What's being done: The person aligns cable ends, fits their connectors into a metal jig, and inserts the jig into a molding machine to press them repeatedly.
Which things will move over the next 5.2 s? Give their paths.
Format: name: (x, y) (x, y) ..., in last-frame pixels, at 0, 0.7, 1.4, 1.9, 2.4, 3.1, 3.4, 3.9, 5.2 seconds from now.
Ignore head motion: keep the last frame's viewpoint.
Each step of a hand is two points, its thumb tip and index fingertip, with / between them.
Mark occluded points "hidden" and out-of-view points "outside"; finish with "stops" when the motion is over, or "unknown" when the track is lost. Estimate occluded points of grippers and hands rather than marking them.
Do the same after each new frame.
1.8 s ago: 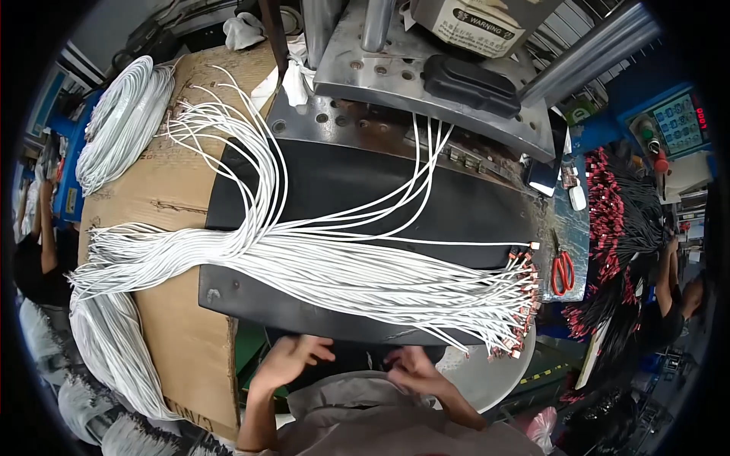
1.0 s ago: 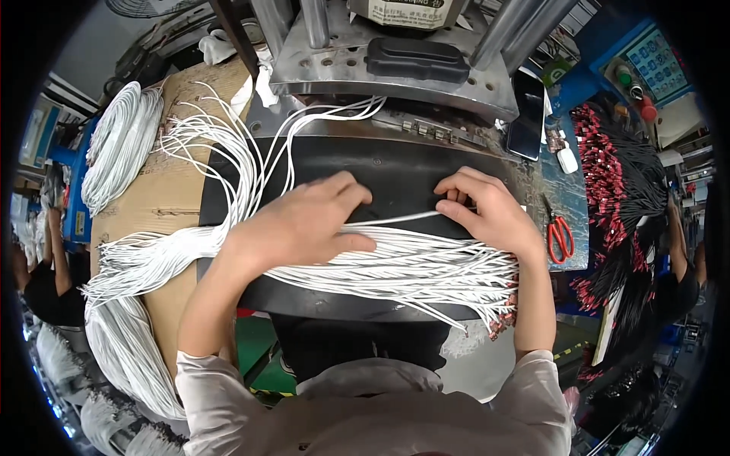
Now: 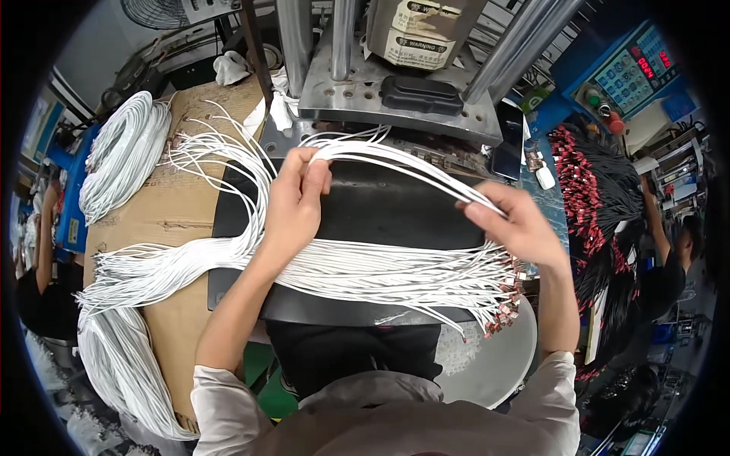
metal jig bar: (424, 154) (420, 152) (412, 157) (413, 161) (418, 178) (419, 183) (418, 192) (434, 195) (427, 194)
bunch of four white cables: (382, 154) (374, 308) (386, 311) (391, 309) (400, 308) (405, 307) (406, 303) (427, 287) (435, 263)
left hand: (326, 161)/(328, 165) (432, 211)/(433, 221) (425, 218)/(420, 218) (420, 205)/(414, 209) (426, 208)/(427, 218) (426, 225)/(425, 227) (431, 219)/(431, 217) (407, 142)/(408, 131) (462, 273)/(450, 241)
right hand: (466, 213)/(464, 214) (444, 171)/(450, 149) (437, 175)/(425, 185) (441, 178)/(427, 184) (433, 206)/(429, 194) (434, 210)/(432, 193) (435, 215)/(431, 197) (450, 114)/(452, 103) (472, 200)/(467, 184)

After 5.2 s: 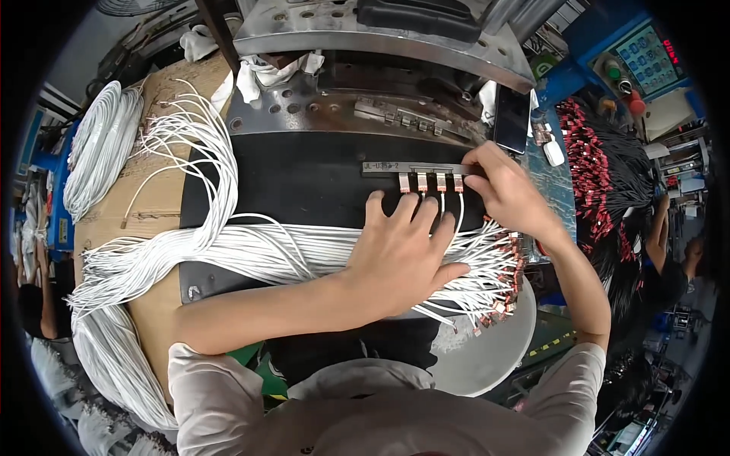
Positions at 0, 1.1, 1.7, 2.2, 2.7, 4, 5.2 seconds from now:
bunch of four white cables: (428, 245) (357, 193) (357, 193) (357, 193) (335, 136) (275, 127) (275, 127)
bunch of four white cables: hidden hidden hidden hidden hidden (378, 197) (375, 178)
left hand: (455, 264)/(443, 227) (390, 187)/(376, 144) (276, 318)/(279, 305) (315, 352)/(323, 347) (325, 163)/(342, 144) (333, 186)/(331, 174) (333, 185)/(333, 181)
right hand: (471, 176)/(465, 158) (442, 210)/(425, 175) (456, 318)/(438, 297) (447, 385)/(421, 382) unknown

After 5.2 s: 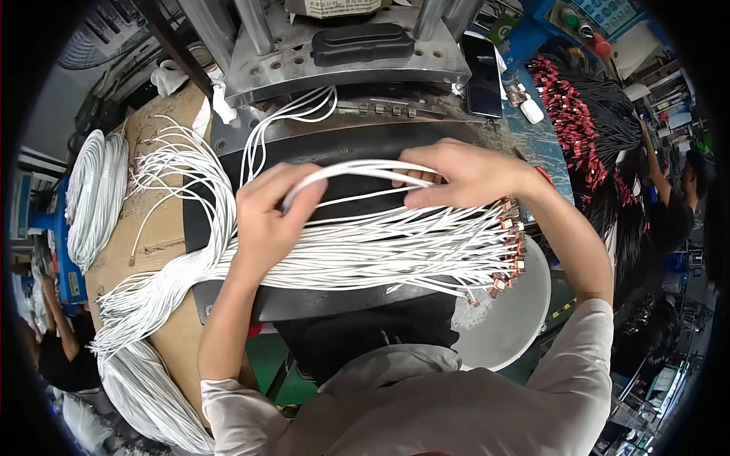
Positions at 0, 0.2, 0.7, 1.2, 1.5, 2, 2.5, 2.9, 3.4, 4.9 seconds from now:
metal jig bar: (390, 108) (390, 108) (390, 108) (379, 117) (378, 130) (374, 122) (374, 133) (387, 144) (391, 160) hidden
bunch of four white cables: (257, 139) (257, 139) (257, 139) (257, 139) (257, 139) (257, 139) (257, 139) (257, 139) (257, 139) (293, 166)
bunch of four white cables: (359, 169) (392, 127) (420, 237) (373, 282) (378, 283) (384, 273) (384, 273) (390, 273) (395, 270) (411, 240)
left hand: (321, 183)/(321, 179) (312, 160)/(321, 167) (477, 189)/(480, 201) (396, 177)/(405, 176) (405, 190)/(403, 183) (408, 184)/(404, 184) (402, 176)/(401, 184) (406, 176)/(406, 185) (402, 176)/(401, 190) (392, 181)/(382, 170)
right hand: (417, 195)/(408, 180) (459, 153)/(460, 155) (490, 148)/(476, 148) (403, 142)/(415, 121) (411, 153)/(412, 150) (409, 144)/(397, 150) (410, 154)/(400, 150) (412, 177)/(402, 154) (411, 177)/(404, 156) (403, 160)/(400, 154)

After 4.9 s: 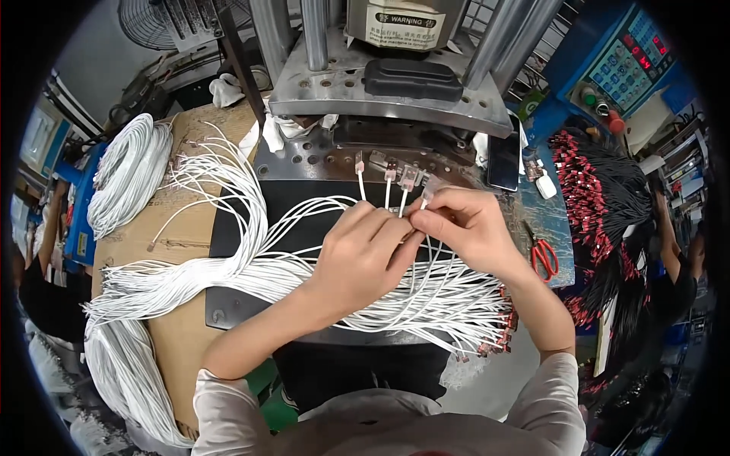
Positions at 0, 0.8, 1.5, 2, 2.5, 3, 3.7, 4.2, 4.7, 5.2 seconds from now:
metal jig bar: hidden hidden (427, 210) (401, 209) hidden hidden hidden hidden hidden hidden
bunch of four white cables: (422, 279) (422, 279) (422, 279) (400, 278) (372, 229) (375, 228) (355, 227) (355, 227) (355, 227) (309, 179)
left hand: (409, 236)/(402, 225) (391, 208)/(388, 197) (207, 161)/(197, 140) (447, 275)/(429, 246) (411, 153)/(397, 155) (416, 149)/(395, 140) (288, 355)/(297, 346) (289, 346)/(284, 333) (349, 301)/(353, 286) (334, 210)/(339, 191)
right hand: (421, 218)/(420, 213) (412, 221)/(410, 210) (505, 217)/(510, 211) (450, 218)/(439, 202) (442, 112)/(441, 99) (429, 111)/(430, 96) (447, 359)/(440, 347) (462, 347)/(439, 326) (551, 388)/(556, 377) (568, 274)/(569, 265)

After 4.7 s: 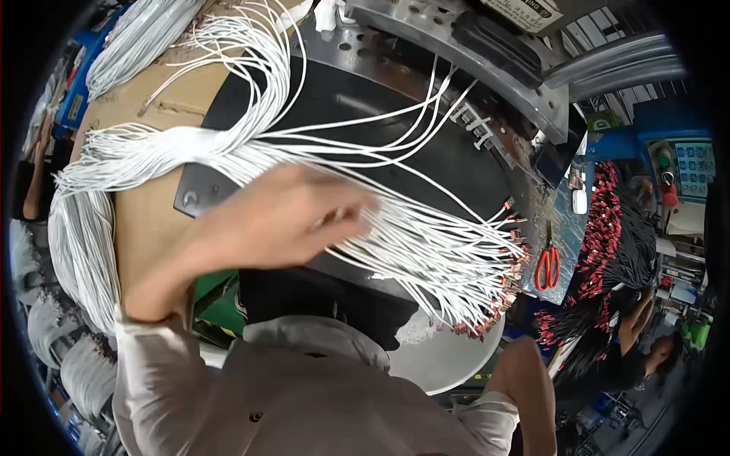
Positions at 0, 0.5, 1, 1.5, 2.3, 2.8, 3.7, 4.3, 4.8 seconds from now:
metal jig bar: (479, 123) (479, 123) (479, 123) (479, 123) (479, 123) (479, 123) (459, 131) (460, 130) (475, 140)
bunch of four white cables: (388, 142) (359, 75) (355, 91) stops
bunch of four white cables: hidden hidden hidden hidden (436, 197) (526, 217) (388, 270) (396, 270) (406, 267)
left hand: (357, 228)/(367, 211) (375, 119)/(389, 102) (376, 206)/(369, 186) (388, 193)/(378, 186) (394, 180)/(389, 172) (500, 214)/(490, 222) (444, 195)/(445, 189) (450, 195)/(448, 193) (449, 186)/(447, 187)
right hand: (513, 404)/(522, 395) (574, 302)/(578, 294) (581, 284)/(583, 278) (547, 253)/(545, 248) (450, 237)/(463, 180) (576, 224)/(562, 221) (475, 165)/(471, 154) (478, 165)/(462, 158) (471, 179)/(468, 161)

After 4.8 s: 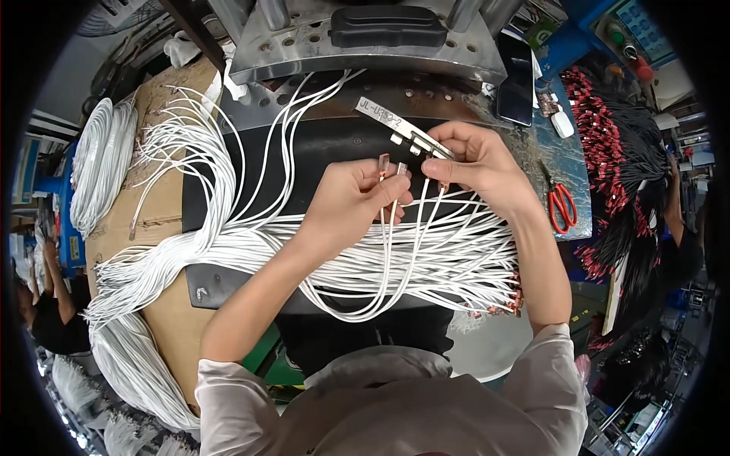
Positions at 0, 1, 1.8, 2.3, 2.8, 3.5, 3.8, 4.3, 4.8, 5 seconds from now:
metal jig bar: (404, 128) (407, 148) (434, 142) (434, 142) (391, 144) hidden hidden hidden hidden hidden
bunch of four white cables: (282, 142) (282, 142) (292, 129) hidden hidden hidden hidden hidden hidden hidden
bunch of four white cables: (394, 285) (415, 270) (417, 254) (417, 254) (405, 227) (364, 173) (361, 181) stops
left hand: (408, 183)/(410, 183) (401, 192)/(394, 179) (376, 125)/(365, 125) (297, 196)/(288, 170) (457, 235)/(428, 213) (406, 90)/(385, 88) (405, 171)/(388, 126) (286, 315)/(284, 302) (289, 312)/(291, 297) (355, 365)/(366, 343)
right hand: (426, 164)/(418, 147) (430, 160)/(417, 130) (446, 64)/(446, 53) (472, 144)/(468, 134) (450, 148)/(434, 134) (443, 37)/(442, 18) (441, 172)/(426, 138) (476, 304)/(455, 285) (463, 298)/(432, 282) (413, 366)/(394, 358)

